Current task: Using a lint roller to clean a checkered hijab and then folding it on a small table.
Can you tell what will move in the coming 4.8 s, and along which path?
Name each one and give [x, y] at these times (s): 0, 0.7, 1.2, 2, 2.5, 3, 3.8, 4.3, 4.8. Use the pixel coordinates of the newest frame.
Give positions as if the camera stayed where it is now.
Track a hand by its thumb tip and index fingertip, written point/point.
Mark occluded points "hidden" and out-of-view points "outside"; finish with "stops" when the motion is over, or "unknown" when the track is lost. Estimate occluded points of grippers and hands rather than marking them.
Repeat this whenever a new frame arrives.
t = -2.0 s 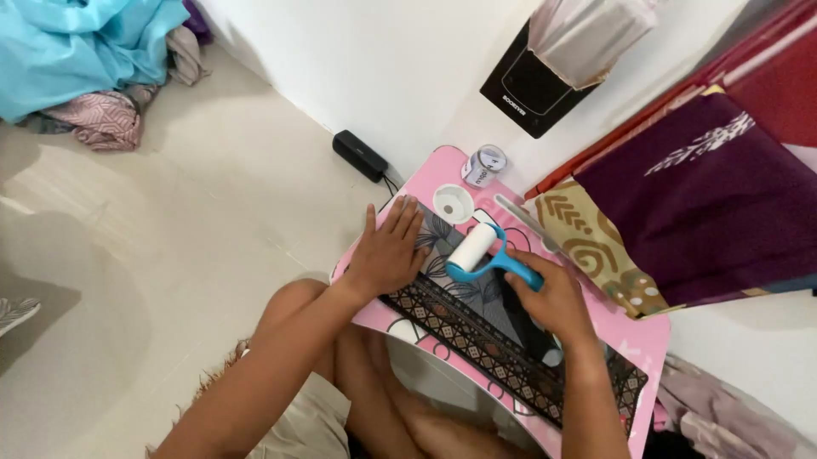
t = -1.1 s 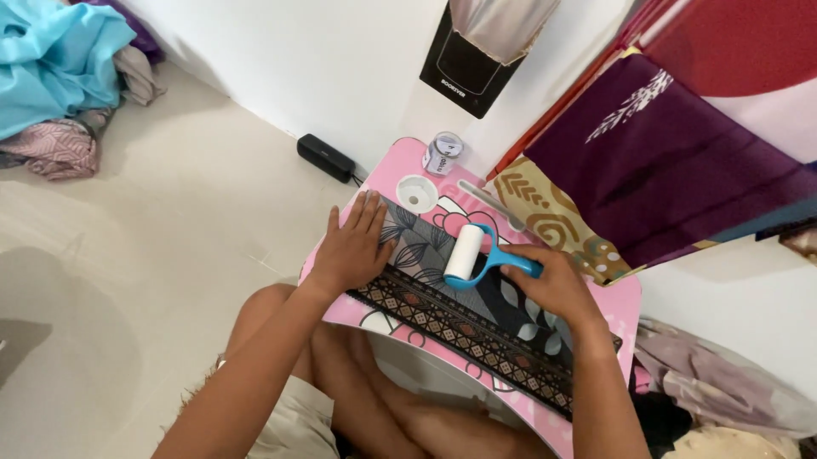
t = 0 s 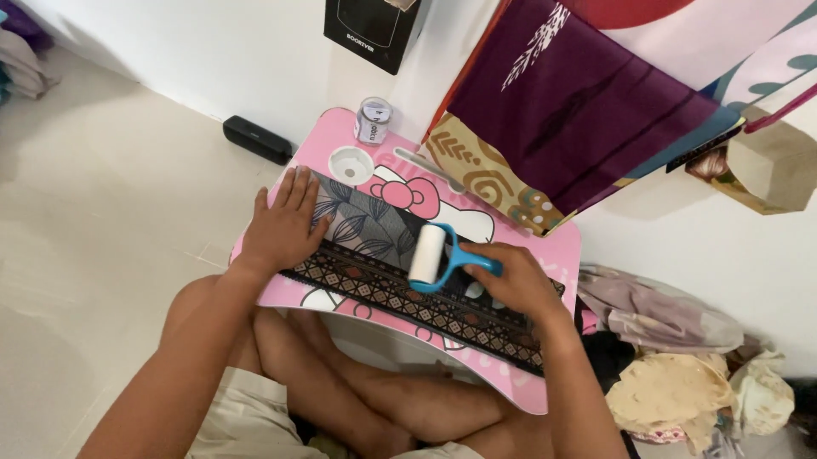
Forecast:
blue lint roller: [444, 259] [464, 268] [501, 317] [533, 281] [505, 266] [320, 197] [288, 187] [279, 188] [285, 214]
gray and black patterned hijab: [415, 272] [411, 271] [409, 270] [415, 267] [413, 271] [391, 269] [374, 264] [367, 268] [387, 274]
left hand: [331, 216]/[316, 183] [328, 217]/[314, 179] [328, 217]/[313, 178] [330, 217]/[315, 183] [316, 205]/[300, 173] [264, 217]/[243, 188] [245, 234]/[253, 226] [228, 229]/[247, 229] [202, 212]/[213, 193]
right hand: [470, 269]/[458, 247] [488, 284]/[488, 258] [527, 338]/[525, 315] [557, 297]/[553, 278] [525, 286]/[526, 261] [344, 210]/[337, 189] [315, 198]/[306, 177] [307, 204]/[298, 180] [311, 233]/[306, 204]

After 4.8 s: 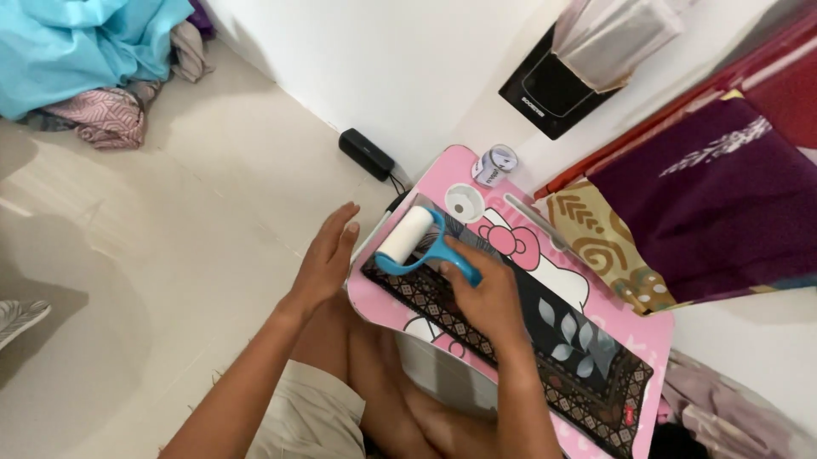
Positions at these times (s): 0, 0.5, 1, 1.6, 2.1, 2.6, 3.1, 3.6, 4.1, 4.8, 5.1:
blue lint roller: [421, 244] [552, 291] [664, 390] [585, 367] [702, 427] outside outside stops
gray and black patterned hijab: [511, 325] [511, 321] [515, 324] [524, 324] [510, 325] [496, 319] [520, 337] [515, 343] [510, 369] [527, 384] [527, 360]
left hand: [354, 226]/[357, 208] [450, 251]/[445, 217] [451, 255]/[444, 218] [446, 259]/[443, 222] [437, 259]/[439, 218] [428, 251]/[423, 213] [443, 270]/[454, 235] [398, 354]/[419, 271] [361, 312]/[408, 302] [378, 300]/[406, 294] [422, 221]/[404, 230]
right hand: [442, 266]/[444, 238] [575, 305]/[570, 285] [694, 419]/[692, 393] [607, 390]/[606, 366] outside/[729, 450] outside outside outside/[604, 437] outside outside [696, 414]/[704, 398]

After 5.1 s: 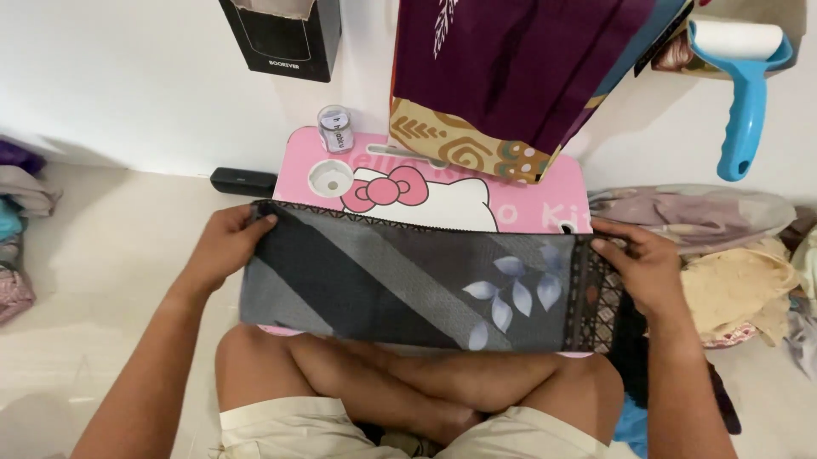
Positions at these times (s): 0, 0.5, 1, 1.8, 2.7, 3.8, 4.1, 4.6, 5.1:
gray and black patterned hijab: [428, 282] [421, 266] [417, 267] [483, 269] [507, 253] [504, 268] stops
left hand: [273, 217]/[259, 236] [287, 210]/[283, 214] [286, 222]/[275, 222] [513, 196]/[495, 188] [475, 314]/[461, 256] [437, 304]/[458, 271] [429, 305]/[444, 268] [423, 307]/[433, 280] [458, 278]/[462, 256]
right hand: [594, 241]/[596, 223] [575, 229]/[582, 211] [429, 223]/[428, 203] [534, 214]/[500, 190] [581, 237]/[544, 228] [571, 285]/[597, 251] [569, 287]/[593, 261] [569, 289]/[590, 263] [567, 270]/[592, 250]

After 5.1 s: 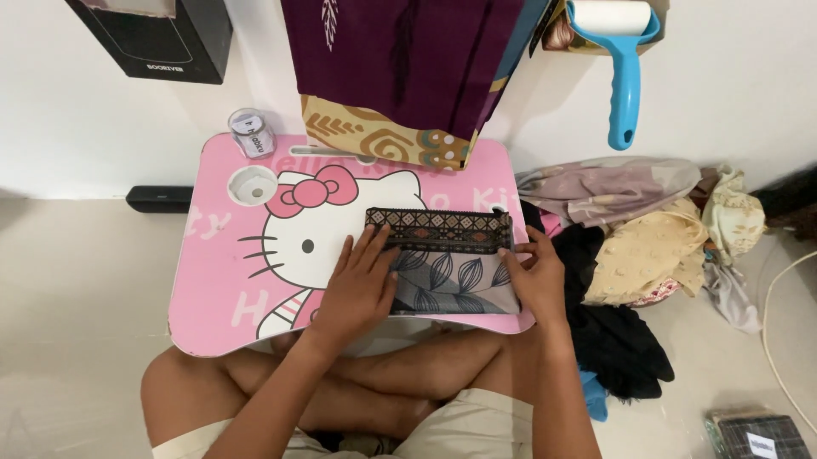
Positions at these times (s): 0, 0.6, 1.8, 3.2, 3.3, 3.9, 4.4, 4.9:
blue lint roller: [619, 50] [619, 50] [619, 50] [614, 44] [651, 23] [416, 246] [367, 170] [364, 251]
gray and black patterned hijab: [440, 261] [438, 260] [413, 249] [380, 230] [384, 240] [374, 232] [365, 231] [362, 227]
left hand: [396, 273]/[399, 250] [413, 272]/[399, 232] [372, 267]/[354, 235] [463, 299]/[468, 267] [461, 317]/[467, 276] [435, 347]/[451, 293] [431, 343]/[444, 286] [401, 338]/[405, 313]
right hand: [504, 252]/[526, 230] [448, 245]/[453, 222] [440, 283]/[443, 256] [611, 84]/[637, 47] [644, 74]/[677, 30] [432, 275]/[429, 244] [379, 188]/[372, 163] [374, 283]/[372, 250]

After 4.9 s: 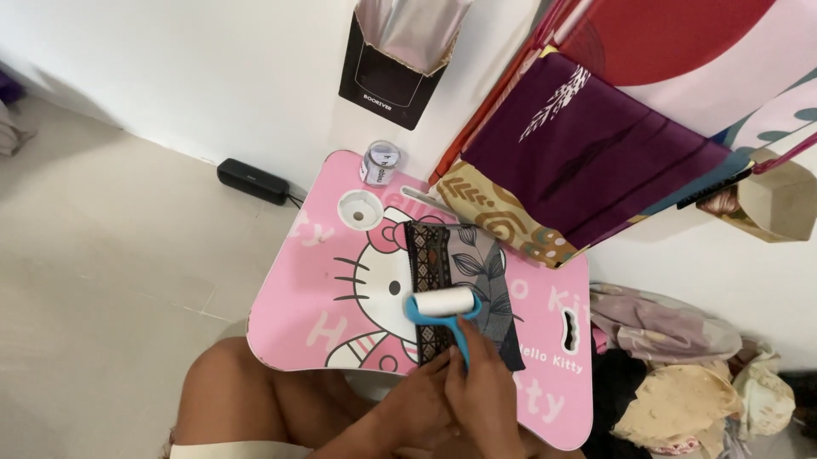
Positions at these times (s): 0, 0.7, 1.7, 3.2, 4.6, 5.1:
blue lint roller: [447, 314] [452, 266] [503, 320] [431, 237] [495, 305] [489, 258]
left hand: [469, 421]/[478, 396] [454, 437]/[482, 385] [501, 409]/[522, 377] [477, 401]/[487, 381] [465, 431]/[500, 374] [482, 433]/[501, 405]
right hand: [455, 353]/[460, 318] [461, 303]/[469, 270] [516, 355]/[519, 323] [437, 265]/[443, 238] [504, 336]/[509, 310] [500, 287]/[505, 261]

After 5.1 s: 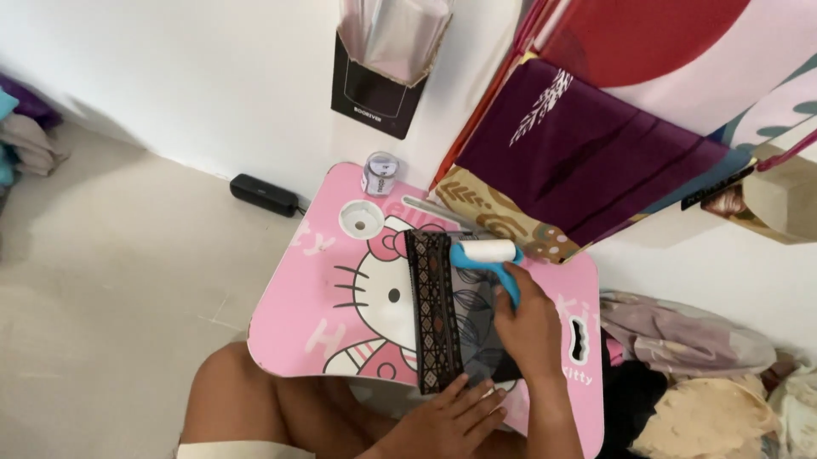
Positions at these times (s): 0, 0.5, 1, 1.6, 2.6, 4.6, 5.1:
blue lint roller: [490, 261] [519, 363] [475, 327] [453, 256] [477, 302] [802, 219] [802, 240]
gray and black patterned hijab: [460, 309] [465, 311] [461, 304] [446, 306] [452, 302] hidden [457, 335]
left hand: [486, 440]/[505, 411] [457, 446]/[479, 413] [448, 425]/[457, 392] [439, 419]/[450, 397] [462, 430]/[458, 383] unknown
right hand: [501, 290]/[506, 264] [540, 403]/[540, 367] [483, 364]/[489, 331] [463, 284]/[468, 259] [483, 337]/[492, 310] [785, 254]/[814, 232] [519, 443]/[559, 356]

